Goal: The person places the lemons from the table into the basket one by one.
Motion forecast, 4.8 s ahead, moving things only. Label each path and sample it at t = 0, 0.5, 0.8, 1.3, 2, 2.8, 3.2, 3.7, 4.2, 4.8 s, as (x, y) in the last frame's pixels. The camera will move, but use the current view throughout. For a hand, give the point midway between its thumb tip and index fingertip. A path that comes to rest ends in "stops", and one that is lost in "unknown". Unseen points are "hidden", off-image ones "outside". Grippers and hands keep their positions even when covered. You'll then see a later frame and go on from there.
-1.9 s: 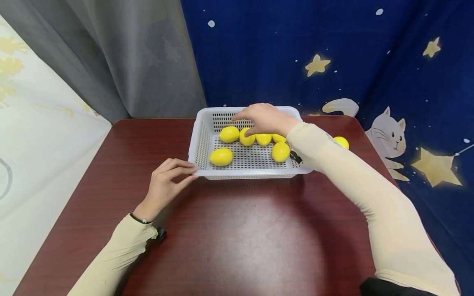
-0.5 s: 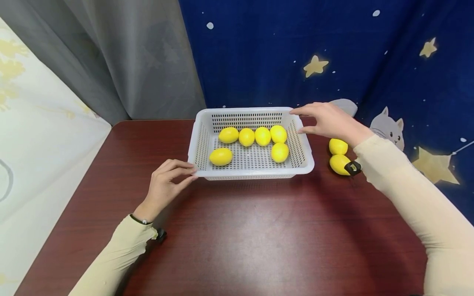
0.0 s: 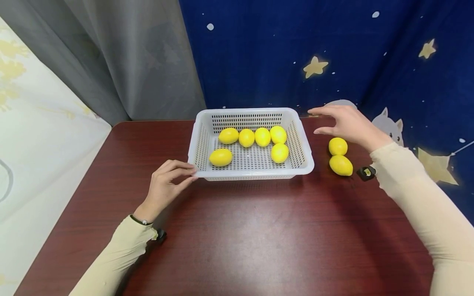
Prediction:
right hand: (307, 123) (322, 124) (326, 127) (329, 132) (331, 141) (330, 145) (329, 144) (329, 142) stops

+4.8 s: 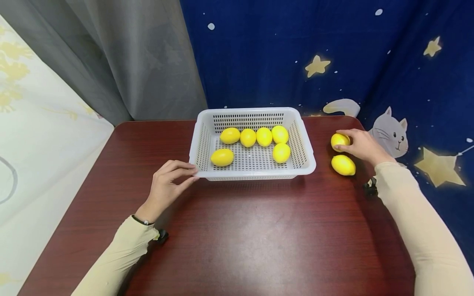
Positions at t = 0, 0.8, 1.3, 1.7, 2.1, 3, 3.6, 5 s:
yellow lemon: (341, 141) (342, 132) (342, 130) (339, 126) (333, 125) (317, 123) (303, 124) (284, 125)
right hand: (332, 139) (332, 130) (333, 127) (330, 124) (323, 123) (307, 122) (295, 125) (275, 126)

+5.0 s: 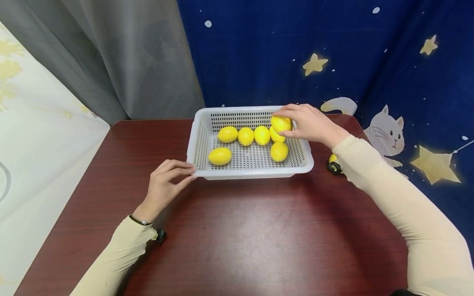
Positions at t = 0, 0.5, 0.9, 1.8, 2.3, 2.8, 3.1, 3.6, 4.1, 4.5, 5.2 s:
yellow lemon: (281, 124) (275, 124) (269, 123) (259, 124) (253, 125) (248, 129) (245, 132) (241, 137) (239, 139) (238, 140) (235, 146)
right hand: (273, 125) (266, 125) (261, 124) (249, 126) (243, 126) (238, 131) (236, 133) (233, 138) (232, 140) (231, 143) (230, 146)

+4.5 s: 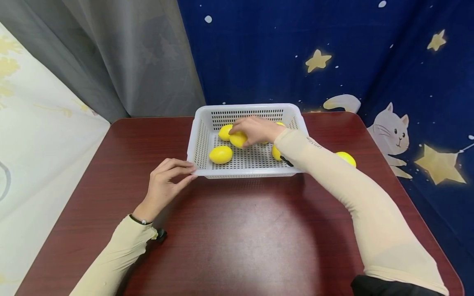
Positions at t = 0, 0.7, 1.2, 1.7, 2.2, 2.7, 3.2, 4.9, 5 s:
right hand: (232, 142) (231, 145) (232, 145) (232, 142) (234, 134) (236, 132) (252, 130) (315, 135) (317, 136)

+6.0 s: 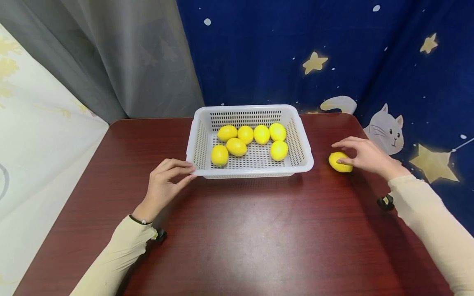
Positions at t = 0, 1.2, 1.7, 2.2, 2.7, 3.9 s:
yellow lemon: (341, 162) (339, 161) (339, 160) (343, 155) (350, 141) (350, 130)
right hand: (332, 155) (331, 162) (332, 161) (336, 156) (343, 143) (341, 130)

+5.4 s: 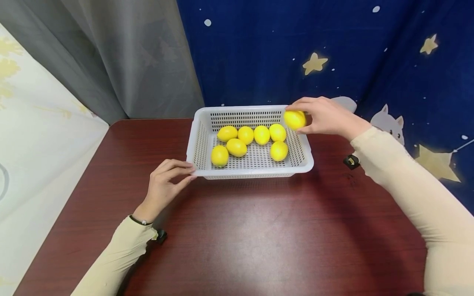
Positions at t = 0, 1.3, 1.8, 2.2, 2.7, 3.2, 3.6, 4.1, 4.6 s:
yellow lemon: (295, 119) (257, 120) (251, 129) (248, 134) (248, 136) (247, 140) (246, 145) (246, 149) (246, 149)
right hand: (288, 121) (249, 122) (244, 131) (242, 136) (241, 138) (240, 142) (239, 147) (239, 152) (239, 152)

